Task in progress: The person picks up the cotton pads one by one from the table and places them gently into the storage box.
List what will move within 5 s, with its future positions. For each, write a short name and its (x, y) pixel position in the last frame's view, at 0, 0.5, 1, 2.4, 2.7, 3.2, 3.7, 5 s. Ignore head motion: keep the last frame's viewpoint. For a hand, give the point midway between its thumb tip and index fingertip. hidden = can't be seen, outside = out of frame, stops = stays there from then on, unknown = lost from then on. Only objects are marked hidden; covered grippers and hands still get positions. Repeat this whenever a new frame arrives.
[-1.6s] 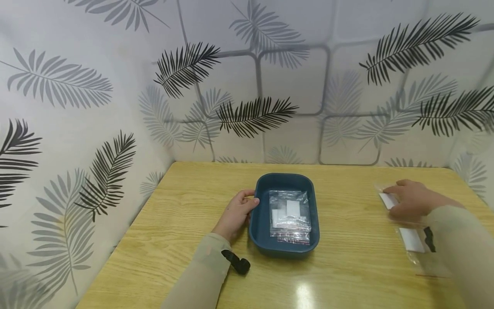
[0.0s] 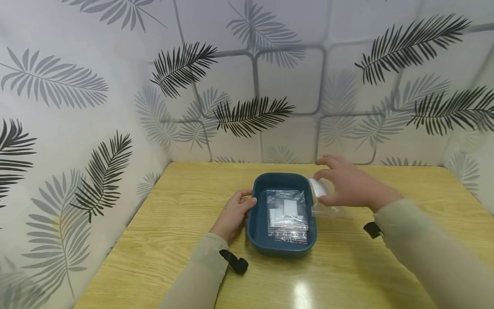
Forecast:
cotton pad in clear zip bag: (324, 196) (295, 198) (288, 216) stops
cotton pad in clear zip bag: (413, 245) (413, 245) (413, 245) (413, 245) (413, 245) (415, 245) (412, 242) (339, 210)
right hand: (312, 187) (284, 189) (275, 191) (336, 204) (367, 213) (390, 232) (389, 231) (324, 199)

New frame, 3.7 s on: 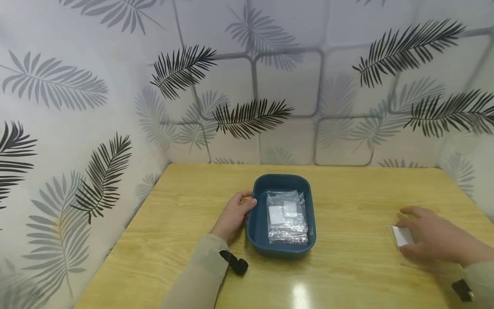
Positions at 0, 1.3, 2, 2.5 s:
cotton pad in clear zip bag: (408, 243) (336, 212) (291, 202) (287, 215)
right hand: (386, 232) (322, 200) (282, 192) (287, 190)

